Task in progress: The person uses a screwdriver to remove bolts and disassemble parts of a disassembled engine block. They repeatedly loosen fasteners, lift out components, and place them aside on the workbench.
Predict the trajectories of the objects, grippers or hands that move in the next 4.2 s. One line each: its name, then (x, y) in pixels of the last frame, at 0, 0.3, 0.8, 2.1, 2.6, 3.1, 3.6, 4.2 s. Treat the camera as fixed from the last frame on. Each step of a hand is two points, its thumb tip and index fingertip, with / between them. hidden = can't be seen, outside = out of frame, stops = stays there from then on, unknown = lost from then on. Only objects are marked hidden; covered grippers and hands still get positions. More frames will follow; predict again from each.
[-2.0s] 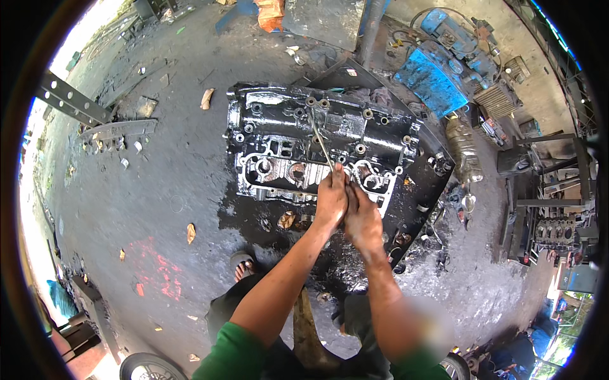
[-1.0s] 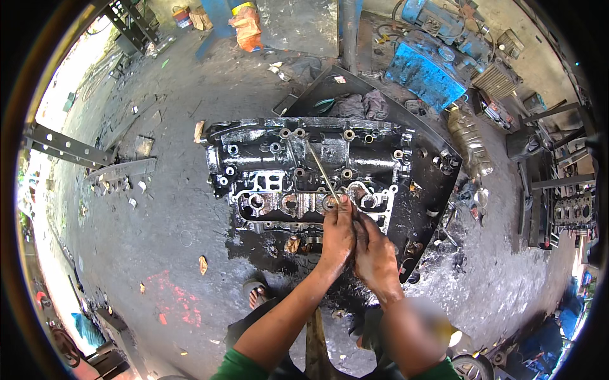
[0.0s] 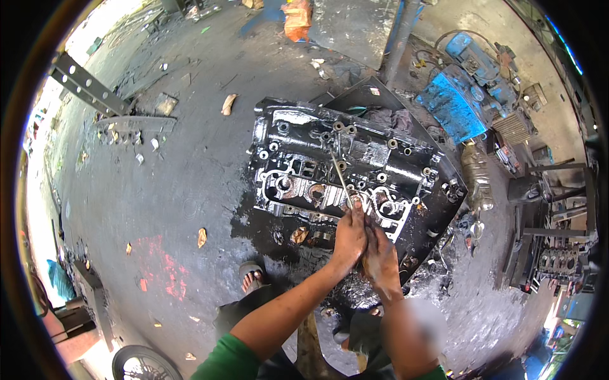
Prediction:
long yellow-handled screwdriver: (349, 198) (356, 204) (389, 223) (391, 202) (408, 206) (358, 243) (355, 243) (287, 194)
left hand: (360, 200)/(365, 221) (362, 205)/(375, 223) (387, 230)/(392, 237) (184, 163)/(187, 162) (211, 154)/(215, 153) (221, 161)/(221, 158) (316, 209)/(300, 208) (300, 190)/(298, 200)
right hand: (371, 229)/(368, 224) (376, 234)/(373, 232) (398, 249)/(398, 236) (399, 210)/(402, 202) (414, 212)/(418, 205) (358, 264)/(365, 259) (349, 260)/(358, 253) (331, 213)/(340, 190)

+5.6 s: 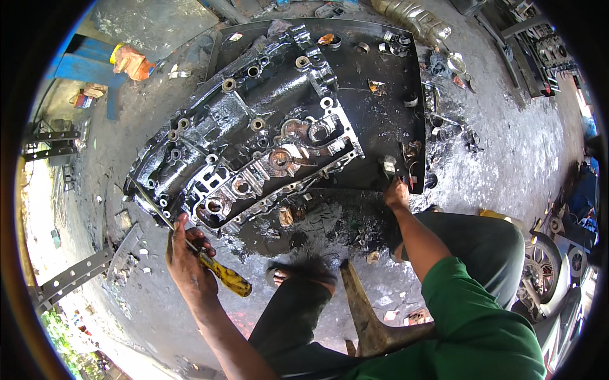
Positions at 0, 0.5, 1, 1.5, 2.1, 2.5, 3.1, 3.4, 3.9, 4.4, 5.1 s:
long yellow-handled screwdriver: (190, 245) (158, 256) (147, 273) (145, 277) (178, 242) (182, 236) (157, 266) (155, 267) (163, 265) (161, 265) (168, 262)
small paintbrush with yellow-tipped handle: (391, 177) (308, 200) (269, 158) (309, 158) (395, 178) (388, 177) stops
small curved metal bearing shell: hidden hidden hidden hidden hidden (412, 162) (279, 158) (283, 151) (275, 143) (280, 160) (275, 145)
left hand: (176, 223)/(184, 216) (137, 239)/(146, 224) (122, 258)/(130, 241) (119, 264)/(128, 245) (172, 229)/(169, 213) (177, 223)/(173, 208) (139, 249)/(143, 235) (137, 251)/(140, 237) (143, 245)/(146, 231) (145, 248)/(148, 233) (150, 244)/(153, 229)
right hand: (387, 178)/(392, 177) (323, 218)/(317, 196) (287, 180)/(276, 159) (318, 170)/(304, 154) (397, 183)/(399, 170) (405, 164)/(407, 167) (282, 166)/(281, 170) (287, 154)/(284, 158) (281, 152)/(277, 157) (284, 162)/(282, 167) (281, 157)/(277, 161)

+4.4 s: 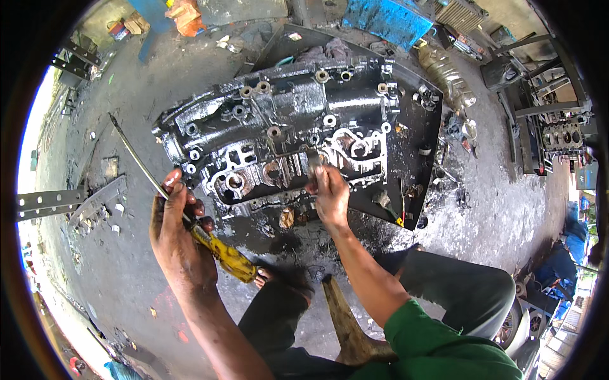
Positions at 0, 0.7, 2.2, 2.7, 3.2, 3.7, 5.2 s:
long yellow-handled screwdriver: (184, 217) (194, 216) (194, 212) (194, 214) (159, 235) (138, 245) (117, 270)
small curved metal bearing shell: (315, 161) (317, 146) (352, 167) (380, 171) (368, 152) (385, 187) (296, 153)
left hand: (176, 189)/(180, 176) (185, 186)/(188, 174) (189, 181)/(192, 167) (185, 182)/(186, 168) (147, 205)/(151, 193) (111, 218)/(119, 208) (89, 246)/(94, 238)
right hand: (319, 164)/(313, 168) (320, 158)/(312, 161) (356, 166)/(354, 172) (380, 173)/(380, 174) (378, 161)/(376, 159) (374, 186)/(378, 190) (293, 158)/(304, 159)

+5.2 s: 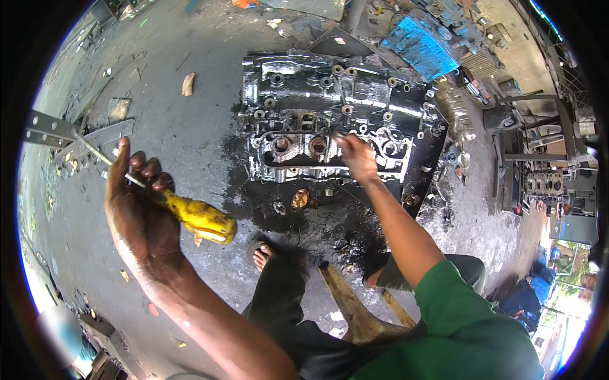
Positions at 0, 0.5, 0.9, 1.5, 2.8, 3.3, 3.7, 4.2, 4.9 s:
long yellow-handled screwdriver: (148, 189) (173, 168) (173, 167) (183, 164) (397, 199) (438, 162) (441, 124) (440, 122) (435, 175)
small curved metal bearing shell: (338, 137) (359, 131) (362, 140) (359, 133) (415, 198) hidden hidden hidden hidden
left hand: (122, 145)/(130, 140) (154, 117)/(161, 120) (152, 118)/(160, 126) (163, 109)/(170, 128) (392, 168)/(394, 171) (429, 206)/(421, 193) (406, 241)/(401, 226) (407, 245)/(402, 229) (410, 242)/(407, 226)
right hand: (336, 140)/(342, 145) (359, 131)/(353, 143) (361, 138)/(353, 149) (359, 132)/(351, 140) (416, 205)/(410, 203) (446, 177)/(446, 161) (457, 128)/(454, 122) (450, 130)/(448, 122) (443, 185)/(442, 181)

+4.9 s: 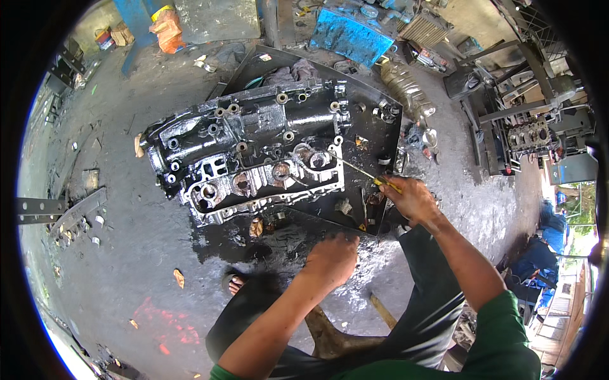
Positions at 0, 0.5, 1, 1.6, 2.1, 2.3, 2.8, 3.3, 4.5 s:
long yellow-handled screwdriver: (371, 177) (365, 145) (351, 133) (369, 121) (365, 127) (373, 125) (366, 122) stops
left hand: (354, 257)/(350, 239) (342, 244)/(338, 229) (344, 247)/(341, 230) (342, 246)/(339, 230) (339, 246)/(338, 230) (340, 245)/(339, 228) (346, 244)/(343, 228) (344, 238)/(341, 222) (344, 238)/(343, 220)
right hand: (381, 185)/(384, 179) (381, 158)/(385, 147) (373, 134)/(369, 120) (393, 125)/(385, 110) (389, 129)/(384, 113) (391, 133)/(383, 118) (386, 128)/(384, 114) (386, 118)/(378, 103) (389, 130)/(384, 117)

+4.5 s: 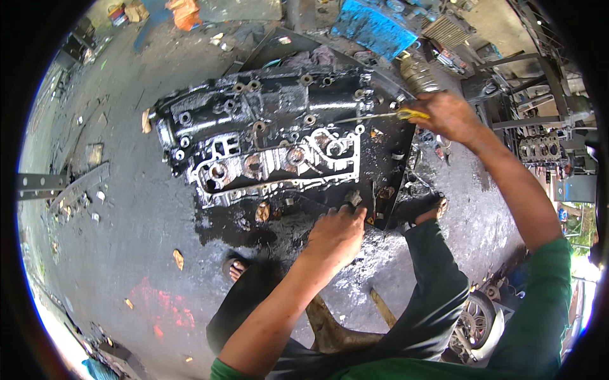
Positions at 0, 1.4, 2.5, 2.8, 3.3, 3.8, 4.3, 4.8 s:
long yellow-handled screwdriver: (388, 115) (379, 100) (406, 161) (383, 167) (389, 155) (397, 178) (403, 169) (400, 176)
right hand: (413, 125)/(408, 111) (399, 101)/(400, 92) (426, 172)/(417, 155) (392, 178)/(387, 167) (405, 171)/(401, 157) (405, 190)/(403, 179) (410, 174)/(408, 164) (406, 183)/(399, 174)

